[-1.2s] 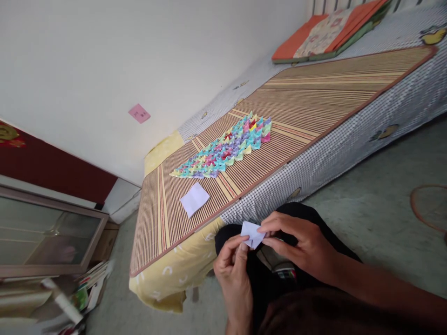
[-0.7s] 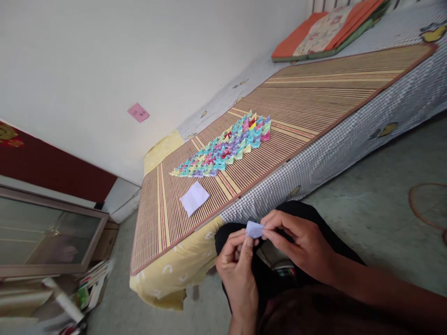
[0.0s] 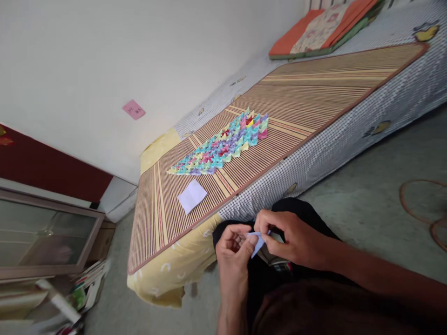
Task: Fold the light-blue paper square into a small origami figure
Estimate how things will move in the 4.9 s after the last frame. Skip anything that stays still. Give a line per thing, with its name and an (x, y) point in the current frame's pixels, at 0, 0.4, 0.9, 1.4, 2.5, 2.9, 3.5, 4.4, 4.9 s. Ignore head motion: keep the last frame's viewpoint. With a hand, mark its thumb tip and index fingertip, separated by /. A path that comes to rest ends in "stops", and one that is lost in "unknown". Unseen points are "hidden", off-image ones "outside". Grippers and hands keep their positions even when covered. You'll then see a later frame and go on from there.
light-blue origami paper: (256, 242) (253, 235) (263, 244) (247, 226) (259, 237) (250, 227) (250, 234) (251, 229) (248, 226)
left hand: (256, 236)/(248, 230) (246, 231)/(248, 239) (257, 234)/(255, 243) (244, 226)/(245, 235) (254, 230)/(256, 239) (245, 226)/(246, 238) (244, 227)/(248, 236) (246, 231)/(246, 231) (247, 230)/(245, 230)
right hand: (264, 237)/(268, 240) (253, 229)/(260, 236) (256, 227)/(278, 238) (251, 239)/(261, 250) (254, 218)/(276, 230) (251, 236)/(267, 243) (252, 233)/(258, 235) (260, 225)/(253, 231) (257, 227)/(248, 229)

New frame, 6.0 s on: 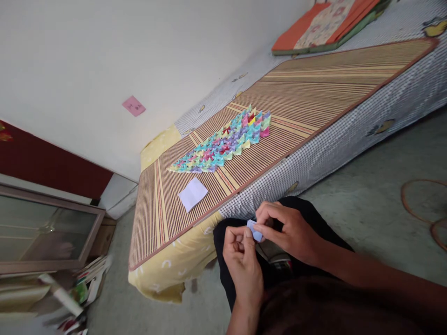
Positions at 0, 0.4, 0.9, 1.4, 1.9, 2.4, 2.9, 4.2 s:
left hand: (247, 228)/(252, 238) (249, 227)/(246, 230) (250, 226)/(254, 232) (253, 226)/(255, 232) (253, 225)/(253, 226) (248, 227)/(251, 223) (249, 232)/(249, 233) (249, 226)/(258, 236)
right hand: (256, 224)/(265, 233) (255, 224)/(262, 228) (255, 229)/(259, 226) (259, 228)/(264, 233) (256, 221)/(261, 230) (260, 222)/(256, 229) (259, 225)/(258, 231) (255, 223)/(260, 228)

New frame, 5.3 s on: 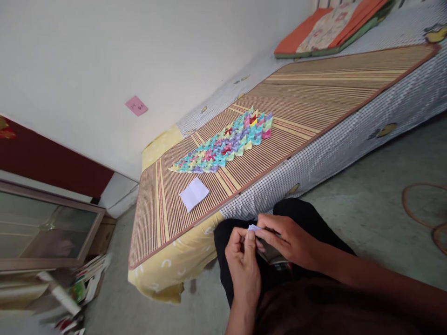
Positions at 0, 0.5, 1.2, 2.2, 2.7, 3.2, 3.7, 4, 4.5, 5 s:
left hand: (250, 230)/(257, 244) (253, 232)/(253, 232) (257, 232)/(256, 235) (251, 234)/(251, 236) (251, 233)/(253, 238) (252, 234)/(254, 237) (251, 232)/(251, 236) (250, 230)/(250, 234) (252, 226)/(247, 219) (259, 226)/(259, 214)
right hand: (255, 229)/(266, 245) (259, 235)/(264, 241) (265, 232)/(260, 238) (266, 230)/(259, 233) (267, 226)/(260, 229) (265, 225)/(260, 227) (267, 223)/(256, 221) (265, 225)/(256, 224) stops

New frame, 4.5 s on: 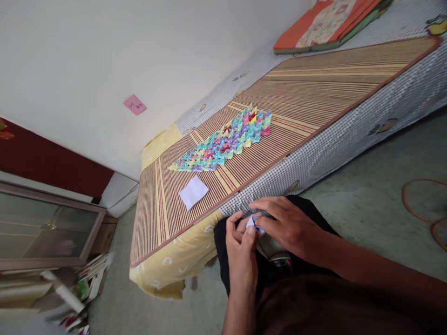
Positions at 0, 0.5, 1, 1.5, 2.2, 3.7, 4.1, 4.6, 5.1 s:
left hand: (251, 224)/(245, 217) (258, 224)/(257, 213) (257, 225)/(256, 213) (260, 226)/(260, 216) (268, 230)/(261, 212) (266, 238)/(255, 215) stops
right hand: (262, 224)/(257, 225) (261, 224)/(255, 223) (267, 224)/(255, 223) (264, 231)/(251, 226) (268, 216)/(269, 224) (270, 224)/(257, 227) (266, 224)/(259, 226) (266, 225)/(262, 228) (267, 226)/(264, 229)

